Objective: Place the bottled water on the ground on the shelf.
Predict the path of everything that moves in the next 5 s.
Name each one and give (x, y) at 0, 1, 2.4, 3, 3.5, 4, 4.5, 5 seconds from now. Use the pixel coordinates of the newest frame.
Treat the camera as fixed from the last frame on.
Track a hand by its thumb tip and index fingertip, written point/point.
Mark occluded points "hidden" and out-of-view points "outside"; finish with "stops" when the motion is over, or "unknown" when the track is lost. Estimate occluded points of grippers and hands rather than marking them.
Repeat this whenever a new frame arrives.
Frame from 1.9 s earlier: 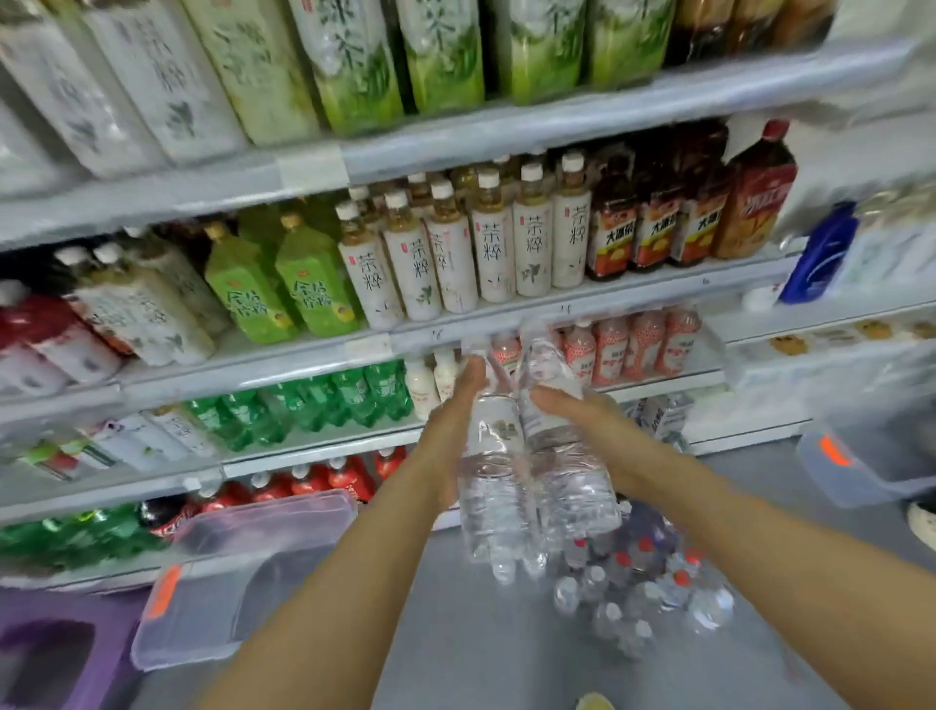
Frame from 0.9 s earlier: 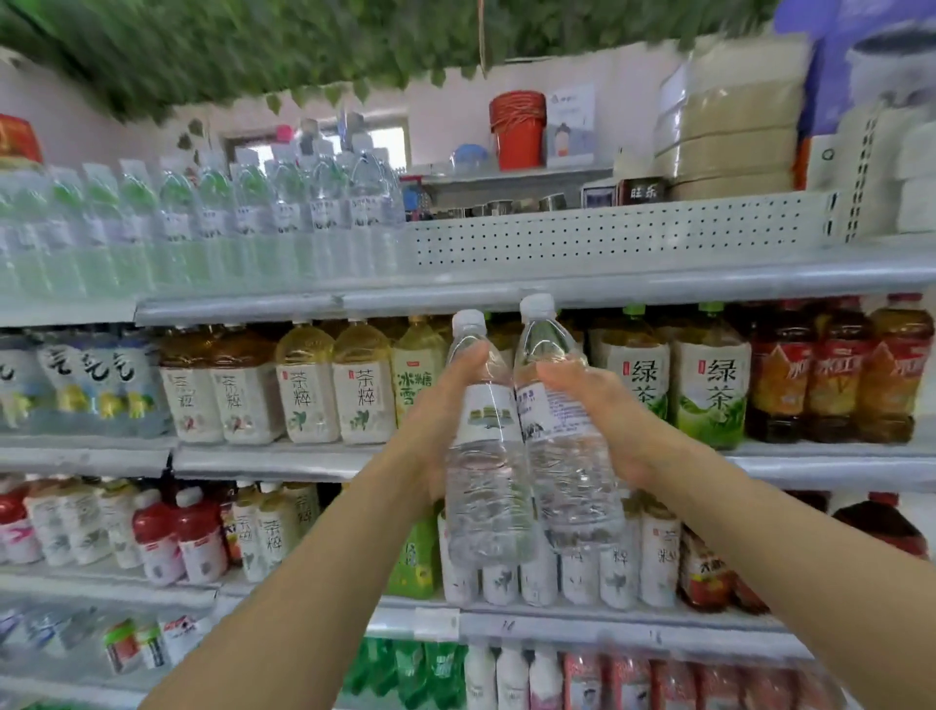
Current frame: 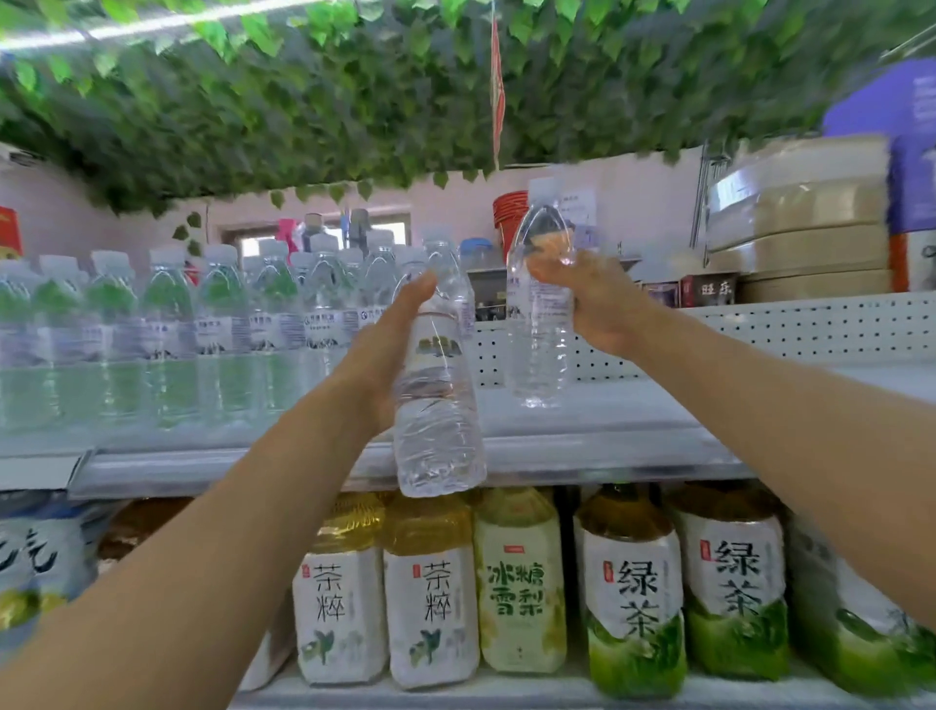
clear water bottle with white cap: (540, 300) (498, 321) (504, 282) (504, 282) hidden hidden hidden hidden
clear water bottle with white cap: (434, 384) (431, 386) (473, 321) (520, 314) (502, 318) stops
left hand: (451, 269)/(423, 300) (416, 285)/(437, 316) (463, 196)/(463, 225) (443, 323)/(414, 271) (467, 352)/(427, 270) (464, 355)/(432, 273) (463, 357)/(431, 273) (564, 463)/(555, 413)
right hand: (523, 262)/(515, 258) (490, 367)/(504, 349) (433, 382)/(463, 338) (494, 358)/(516, 335) (480, 361)/(503, 332) (480, 360)/(515, 316) (471, 363)/(487, 331) (629, 445)/(622, 407)

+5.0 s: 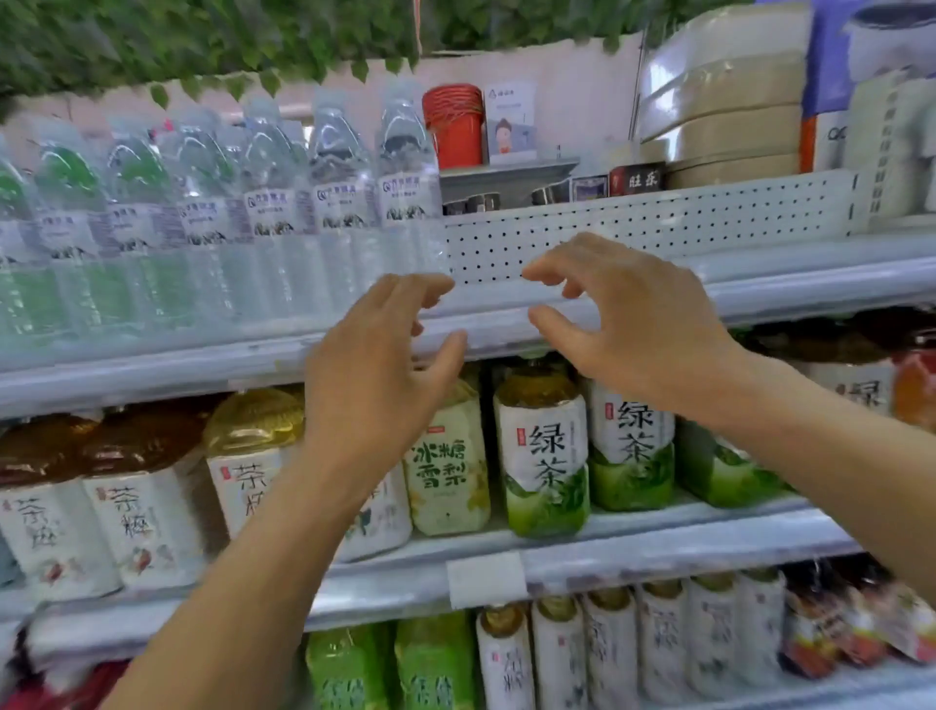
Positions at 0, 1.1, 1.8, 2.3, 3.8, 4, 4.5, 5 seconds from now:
clear water bottle with white cap: hidden outside outside outside outside (778, 365) (554, 134) (537, 180)
clear water bottle with white cap: hidden outside outside outside (751, 578) (624, 427) (428, 242) (429, 235)
left hand: (464, 329)/(453, 279) outside outside outside outside/(767, 494) (785, 331)/(644, 349) (462, 155)/(437, 200) (466, 141)/(421, 193)
right hand: (526, 304)/(521, 271) outside outside outside (905, 443)/(789, 438) (717, 263)/(702, 312) (493, 56)/(562, 73) (475, 135)/(553, 122)

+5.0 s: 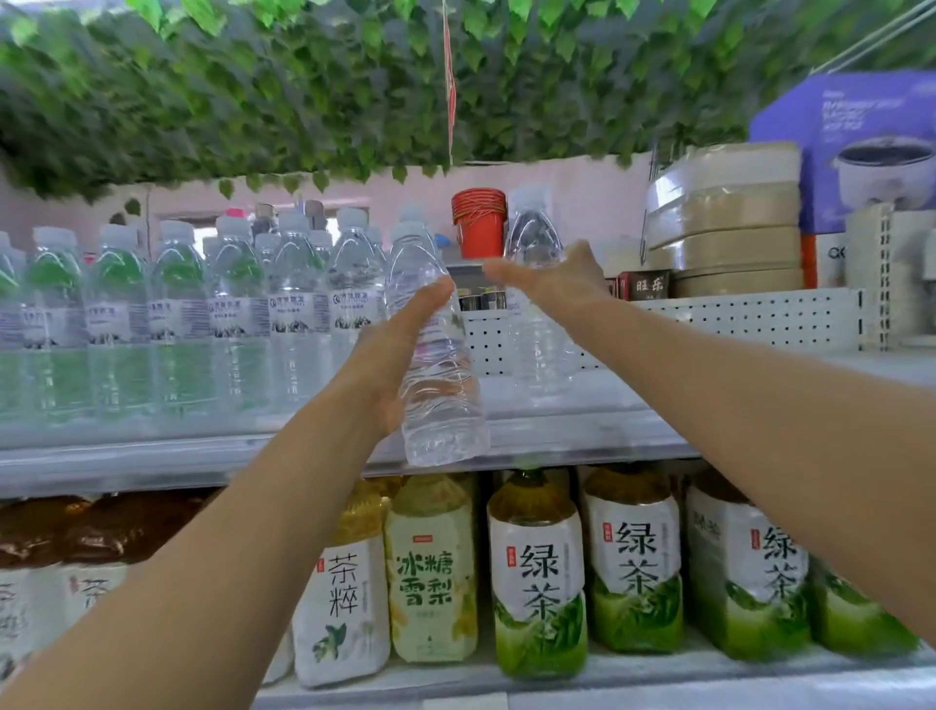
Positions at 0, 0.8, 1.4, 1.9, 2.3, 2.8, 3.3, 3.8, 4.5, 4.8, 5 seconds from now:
clear water bottle with white cap: (538, 297) (538, 296) (529, 296) (530, 295) (495, 304) (476, 306) (468, 279) (468, 279) (468, 279) (468, 279) hidden
clear water bottle with white cap: (433, 344) (432, 352) (431, 353) (431, 354) (404, 355) (406, 359) (422, 336) (466, 284) (491, 301) (490, 302) (476, 305)
left hand: (466, 274)/(429, 305) (463, 283)/(435, 302) (461, 284)/(433, 301) (465, 286)/(442, 295) (436, 290)/(423, 305) (431, 287)/(423, 303) (379, 258)/(431, 298) (439, 224)/(459, 250) (435, 218)/(410, 165) (445, 255)/(413, 189) (440, 253)/(412, 191)
right hand: (481, 259)/(556, 247) (525, 347)/(529, 335) (494, 342)/(527, 322) (508, 352)/(519, 335) (477, 354)/(497, 333) (457, 358)/(479, 336) (382, 379)/(416, 334) (462, 327)/(447, 315) (466, 338)/(477, 306) (464, 344)/(498, 308) (450, 342)/(477, 313)

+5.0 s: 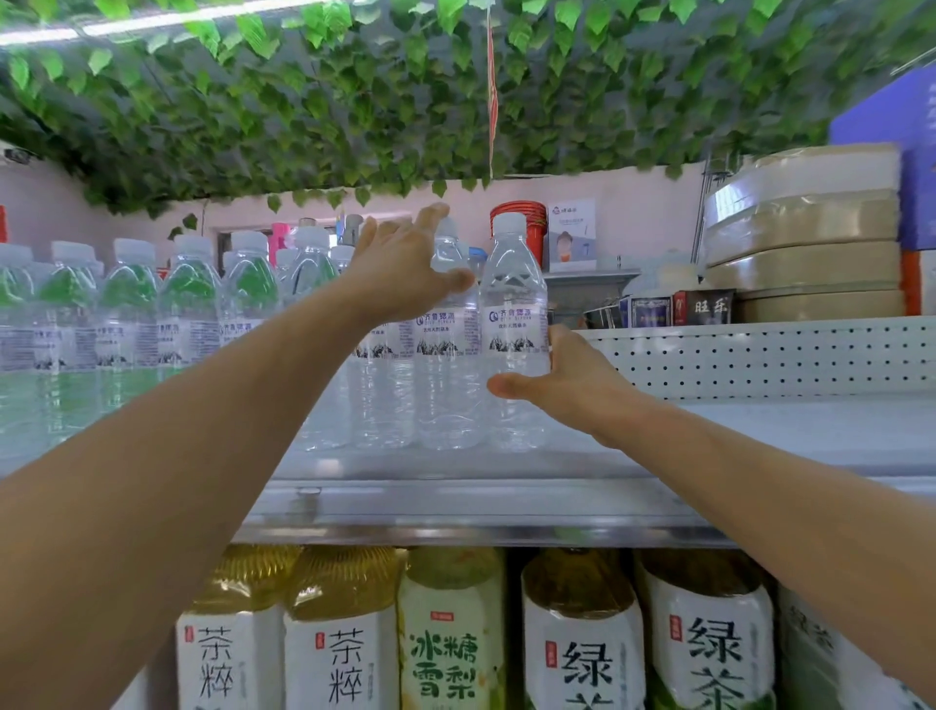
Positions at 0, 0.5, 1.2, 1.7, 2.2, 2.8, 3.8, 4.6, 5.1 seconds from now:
clear water bottle with white cap: (515, 334) (516, 333) (515, 331) (536, 311) stops
left hand: (475, 272)/(444, 201) (475, 276)/(444, 200) (469, 349)/(446, 250) (550, 483)/(531, 403) outside unknown
right hand: (483, 375)/(516, 341) (484, 390)/(514, 339) (501, 410)/(546, 342) (621, 455)/(620, 388) outside unknown

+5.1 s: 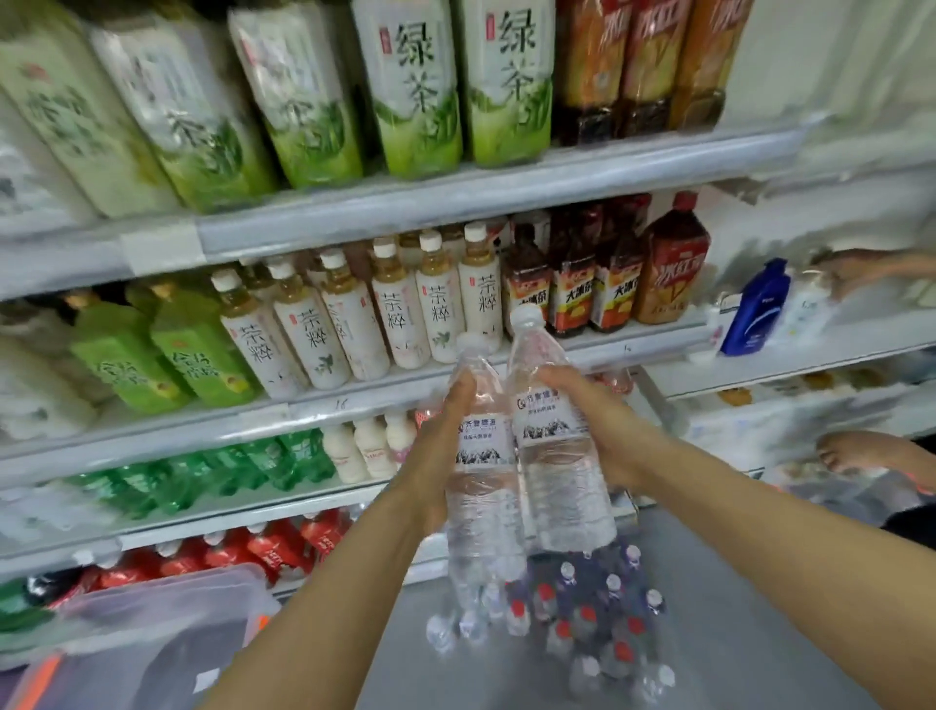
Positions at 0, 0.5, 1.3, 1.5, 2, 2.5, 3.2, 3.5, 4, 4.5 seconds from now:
clear water bottle with white cap: (557, 435) (453, 134) outside outside outside outside outside outside outside hidden
clear water bottle with white cap: (483, 466) (353, 216) outside outside outside outside outside outside outside outside
left hand: (479, 370)/(504, 398) (328, 46)/(402, 150) outside outside outside outside outside outside outside outside
right hand: (525, 374)/(515, 395) (397, 69)/(395, 83) outside outside outside outside outside outside outside outside

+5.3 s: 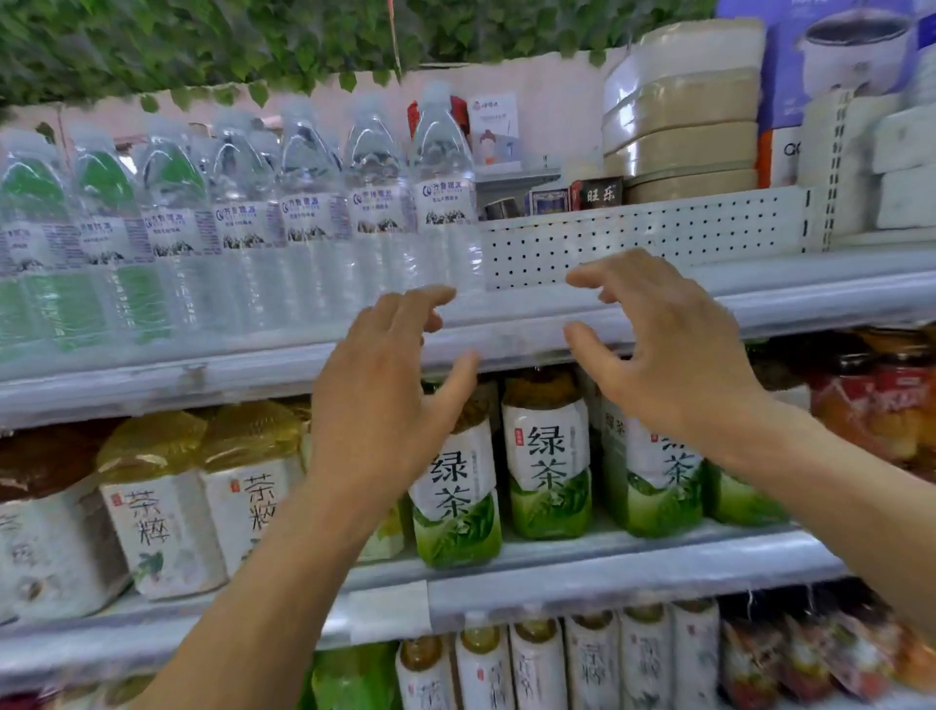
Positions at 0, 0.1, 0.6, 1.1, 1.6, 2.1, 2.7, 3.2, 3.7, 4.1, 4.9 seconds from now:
clear water bottle with white cap: hidden hidden outside outside outside outside outside outside outside outside (575, 150)
clear water bottle with white cap: hidden hidden outside outside outside outside outside outside outside (801, 684) (443, 232)
left hand: (480, 350)/(456, 286) (526, 415)/(500, 347) outside outside outside outside outside outside outside outside/(713, 470) (477, 98)/(460, 177)
right hand: (571, 324)/(570, 278) (609, 381)/(607, 336) outside outside outside outside outside outside outside outside/(822, 439) (541, 64)/(582, 97)

